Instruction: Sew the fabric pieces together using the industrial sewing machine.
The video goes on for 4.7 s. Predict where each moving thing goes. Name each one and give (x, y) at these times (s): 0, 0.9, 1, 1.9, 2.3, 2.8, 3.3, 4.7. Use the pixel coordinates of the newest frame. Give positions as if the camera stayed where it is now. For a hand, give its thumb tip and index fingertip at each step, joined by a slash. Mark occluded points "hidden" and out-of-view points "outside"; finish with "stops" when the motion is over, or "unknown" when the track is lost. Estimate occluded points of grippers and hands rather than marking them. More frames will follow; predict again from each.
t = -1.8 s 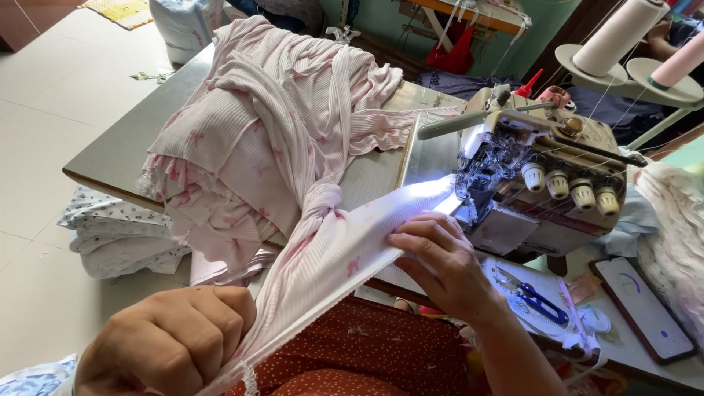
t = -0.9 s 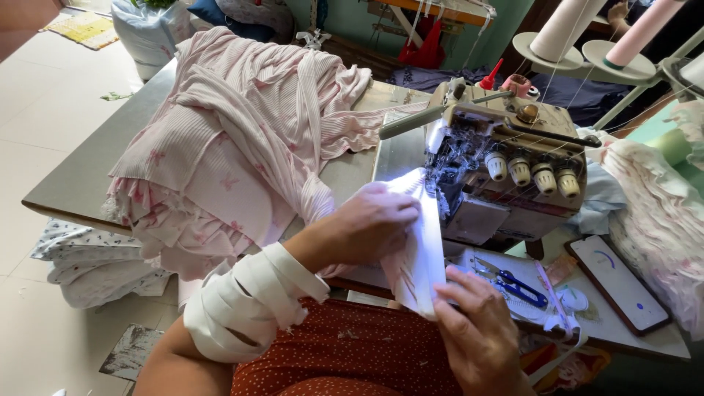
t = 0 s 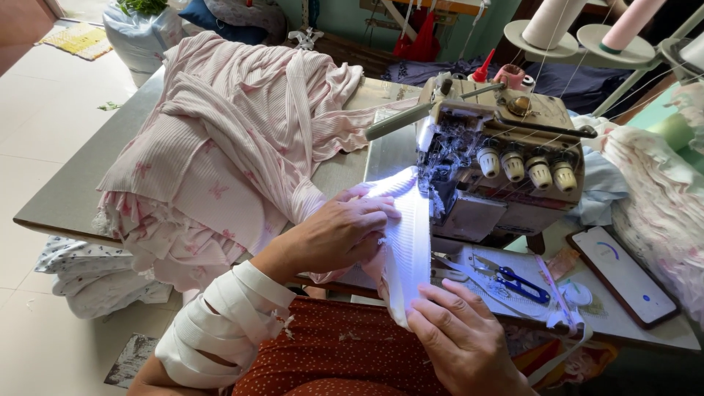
pink ribbed garment with bow print: (313, 206) (310, 190) (304, 189) (330, 219) (330, 220) (321, 209) (363, 225) (305, 198)
left hand: (379, 236)/(389, 231) (392, 172)/(380, 175) (388, 188)/(375, 190) (425, 338)/(433, 337) (410, 261)/(416, 226) (410, 235)/(411, 218) (407, 160)/(399, 149) (382, 190)/(382, 158)
right hand: (415, 324)/(408, 317) (426, 208)/(424, 205) (426, 208)/(423, 203) (420, 337)/(406, 323) (401, 383)/(406, 382) (402, 346)/(401, 339) (410, 257)/(419, 242) (519, 295)/(513, 278)

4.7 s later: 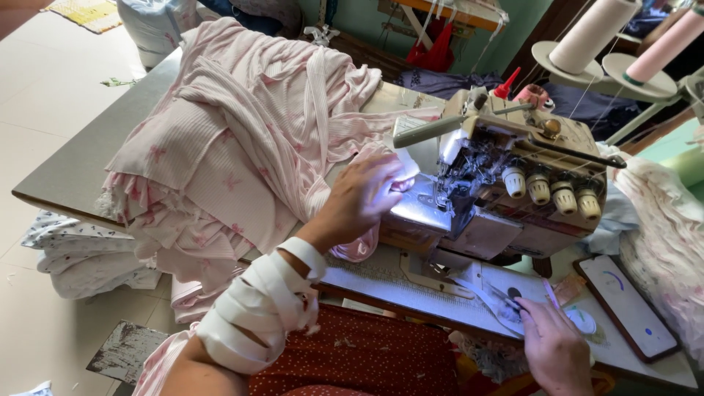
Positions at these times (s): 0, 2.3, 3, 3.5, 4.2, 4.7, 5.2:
pink ribbed garment with bow print: (321, 198) (354, 322) outside outside (171, 349) (169, 339) (169, 339)
white elastic band loop: hidden hidden hidden hidden hidden (274, 338) (396, 323)
left hand: (402, 198)/(404, 165) (159, 341)/(163, 318) outside (151, 351)/(182, 333) (214, 330)/(170, 303) (298, 359)/(307, 313) (178, 208)/(197, 178)
right hand: (523, 316)/(518, 298) (408, 375)/(400, 354) (258, 331)/(256, 321) (365, 361)/(357, 353) (342, 370)/(338, 353) (295, 353)/(291, 362) (414, 305)/(398, 324)

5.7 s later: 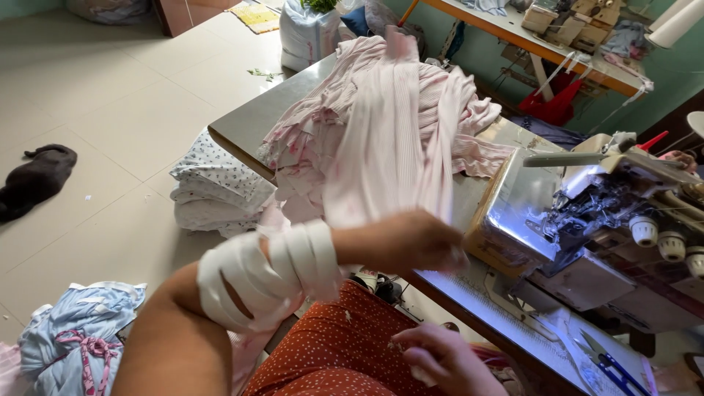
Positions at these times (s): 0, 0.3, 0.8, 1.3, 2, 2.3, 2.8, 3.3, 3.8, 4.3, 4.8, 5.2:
pink ribbed garment with bow print: (391, 160) (411, 197) (408, 202) (411, 210) (436, 217) (440, 217) (460, 241) (446, 226) stops
white elastic band loop: (418, 369) (459, 336) (447, 328) (504, 365) (499, 353) (497, 380) (501, 371) (521, 384) (491, 354) (526, 334) (527, 354) (517, 354)
left hand: (453, 250)/(446, 256) (468, 269)/(466, 276) (473, 266)/(461, 263) (402, 171)/(416, 178) (533, 224)/(532, 227) (542, 231)/(539, 221) (553, 241)/(551, 205) (528, 368)/(525, 361) (521, 330)/(525, 342) (537, 337)/(553, 337) (528, 352)/(519, 362) (504, 363)/(476, 357)
right hand: (408, 351)/(398, 338) (523, 299)/(503, 270) (468, 280)/(461, 281) (497, 284)/(497, 267) (501, 316)/(505, 296) (518, 328)/(518, 325) (519, 315)/(518, 299) (568, 326)/(553, 313) (550, 343)/(545, 332) (525, 351)/(516, 348) (538, 357)/(529, 363) (544, 363)/(537, 365)

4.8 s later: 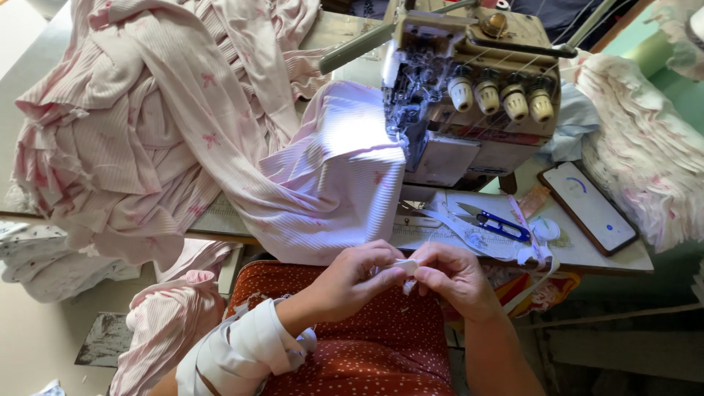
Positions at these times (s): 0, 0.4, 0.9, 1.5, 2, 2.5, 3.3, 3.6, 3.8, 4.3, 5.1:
pink ribbed garment with bow print: (286, 181) (286, 181) (286, 181) (286, 181) (286, 181) (286, 181) (286, 181) (286, 181) (286, 181) (321, 199) (318, 204)
white elastic band loop: (407, 271) (398, 277) (402, 263) (357, 268) (351, 260) (375, 255) (363, 254) (374, 255) (379, 250) (400, 148) (375, 204)
left hand: (404, 272)/(404, 282) (389, 295)/(366, 300) (319, 267)/(331, 253) (285, 240)/(290, 238) (358, 247)/(360, 248) (369, 252)/(371, 256) (377, 266)/(373, 232) (375, 253)/(369, 250) (376, 249)/(367, 253) (396, 144)/(392, 140) (390, 135)/(379, 140)
right hand: (418, 267)/(413, 276) (423, 271)/(419, 275) (482, 265)/(474, 264) (422, 301)/(416, 303) (400, 273)/(394, 259) (385, 256)/(382, 253) (386, 247)/(387, 242) (380, 252)/(381, 245) (383, 251)/(384, 246) (395, 176)/(390, 167) (398, 168)/(388, 154)

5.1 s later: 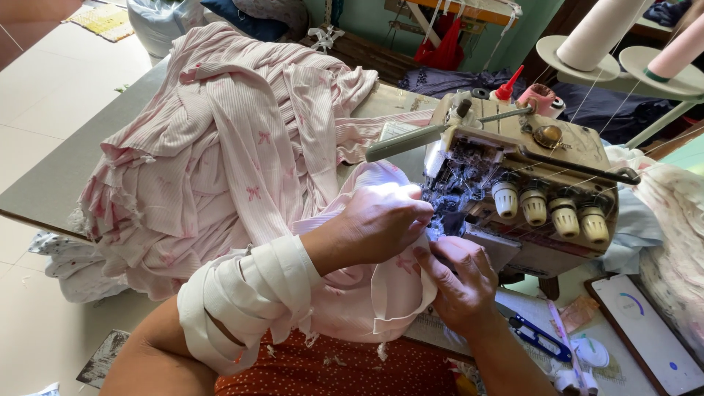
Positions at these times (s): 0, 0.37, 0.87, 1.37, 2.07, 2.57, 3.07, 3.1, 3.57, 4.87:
pink ribbed garment with bow print: (341, 275) (341, 278) (341, 267) (347, 257) (343, 267) (345, 259) (358, 259) (357, 260) (340, 259) (332, 221)
white elastic band loop: (398, 291) (398, 290) (395, 275) (405, 266) (395, 279) (401, 272) (402, 253) (402, 254) (386, 240) hidden
left hand: (424, 222)/(413, 225) (424, 220)/(407, 223) (411, 206)/(403, 198) (417, 190)/(408, 191) (414, 221)/(406, 225) (410, 191)/(408, 195) (419, 166)/(417, 159) (419, 165)/(417, 159) (380, 206)/(375, 187) (374, 254)/(372, 236)
right hand: (428, 260)/(419, 245) (423, 263)/(412, 248) (410, 267)/(410, 246) (423, 254)/(420, 231) (421, 260)/(418, 239) (419, 263)/(419, 243) (419, 252)/(419, 231) (419, 252)/(419, 231) (417, 258)/(408, 240) (466, 239)/(454, 226)

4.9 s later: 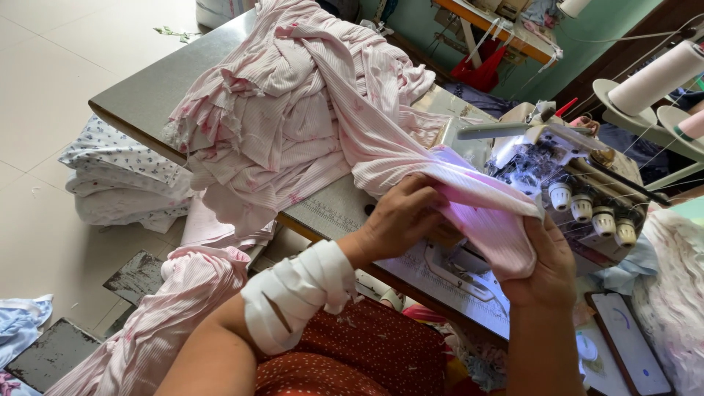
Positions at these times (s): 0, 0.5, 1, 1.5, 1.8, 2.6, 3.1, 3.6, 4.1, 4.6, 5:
pink ribbed garment with bow print: (429, 176) (438, 184) (428, 207) (409, 213) (406, 202) (415, 204) (402, 216) (386, 222) (396, 214) (398, 209) (404, 214)
white elastic band loop: hidden hidden (514, 221) (472, 233) (450, 227) (461, 241) (389, 232) (382, 223) (365, 237) (373, 233) (458, 249)
left hand: (446, 215)/(449, 199) (431, 183)/(434, 181) (395, 232)/(415, 216) (420, 296)/(418, 301) (443, 247)/(446, 243) (428, 264)/(446, 258) (316, 303)/(317, 325) (281, 280)/(273, 282) (254, 199)/(252, 213) (277, 203)/(281, 206) (436, 226)/(454, 213)
right hand: (534, 214)/(524, 203) (549, 226)/(522, 218) (556, 242)/(542, 251) (493, 249)/(474, 253) (446, 239)/(424, 247) (429, 274)/(428, 277) (438, 264)/(445, 234) (446, 255)/(439, 248) (451, 283)/(452, 279) (444, 276)/(448, 258) (462, 311)/(461, 303)

